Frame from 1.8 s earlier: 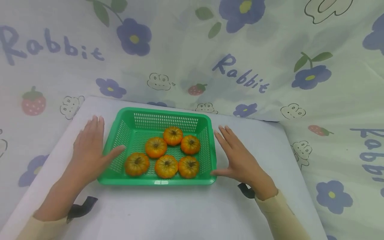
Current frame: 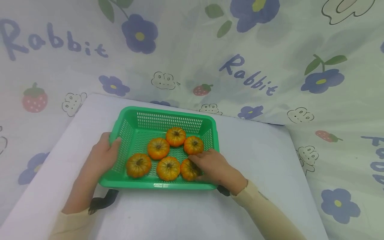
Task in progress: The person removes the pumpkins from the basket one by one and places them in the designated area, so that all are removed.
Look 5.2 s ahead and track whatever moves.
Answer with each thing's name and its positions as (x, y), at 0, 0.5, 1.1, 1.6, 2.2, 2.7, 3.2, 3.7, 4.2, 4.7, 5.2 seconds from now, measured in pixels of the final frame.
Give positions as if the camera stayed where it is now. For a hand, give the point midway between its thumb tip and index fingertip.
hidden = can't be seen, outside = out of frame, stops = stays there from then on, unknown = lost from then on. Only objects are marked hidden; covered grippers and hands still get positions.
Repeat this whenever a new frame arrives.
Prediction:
small orange pumpkin: (190, 170) (189, 170) (188, 169) (186, 168) (185, 164) (187, 162) (197, 160) (215, 154) (230, 145) (235, 142) (229, 140)
right hand: (188, 171) (186, 171) (185, 171) (184, 169) (183, 165) (185, 162) (194, 161) (212, 156) (227, 147) (232, 144) (226, 141)

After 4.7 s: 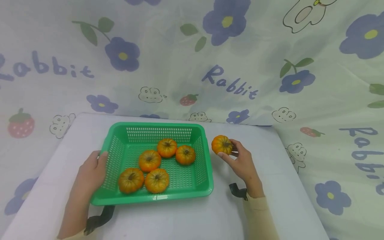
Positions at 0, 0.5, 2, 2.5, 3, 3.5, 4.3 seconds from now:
small orange pumpkin: (222, 145) (217, 144) stops
right hand: (220, 148) (216, 146) (214, 143) (215, 146) (220, 146) (221, 142) (185, 153)

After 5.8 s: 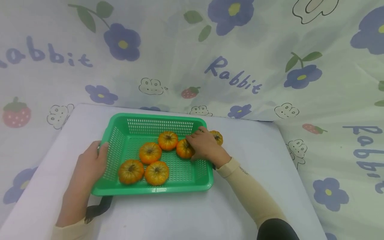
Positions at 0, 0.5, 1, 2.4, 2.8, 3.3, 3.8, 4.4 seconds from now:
small orange pumpkin: (185, 149) (185, 149) (183, 149) (180, 143) (180, 142) (180, 141) (181, 137) (184, 135)
right hand: (184, 151) (184, 152) (182, 152) (177, 145) (177, 144) (178, 143) (179, 139) (182, 137)

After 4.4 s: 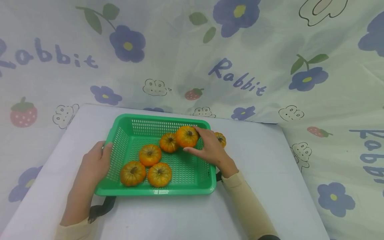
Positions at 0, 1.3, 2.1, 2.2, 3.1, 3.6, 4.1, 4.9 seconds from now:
small orange pumpkin: (187, 137) (210, 134) (232, 134) (233, 135) (235, 140) stops
right hand: (185, 138) (209, 135) (231, 136) (232, 137) (236, 142) stops

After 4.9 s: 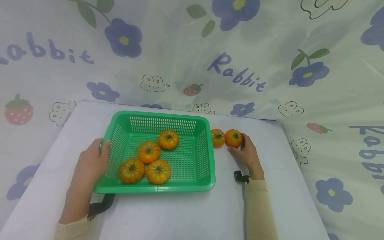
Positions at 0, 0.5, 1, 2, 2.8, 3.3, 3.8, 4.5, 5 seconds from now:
right hand: (234, 141) (235, 143) (233, 141) (174, 135) (163, 143) stops

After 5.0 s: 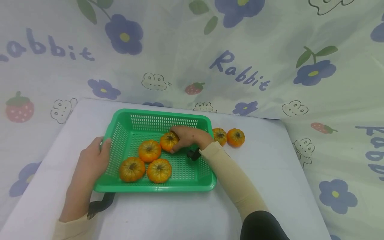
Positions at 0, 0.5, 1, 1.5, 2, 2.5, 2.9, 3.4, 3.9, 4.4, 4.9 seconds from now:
small orange pumpkin: (170, 141) (170, 142) (170, 142) (170, 143) (170, 143) (170, 143) (170, 143) (169, 142) (167, 138) (169, 137) (187, 139)

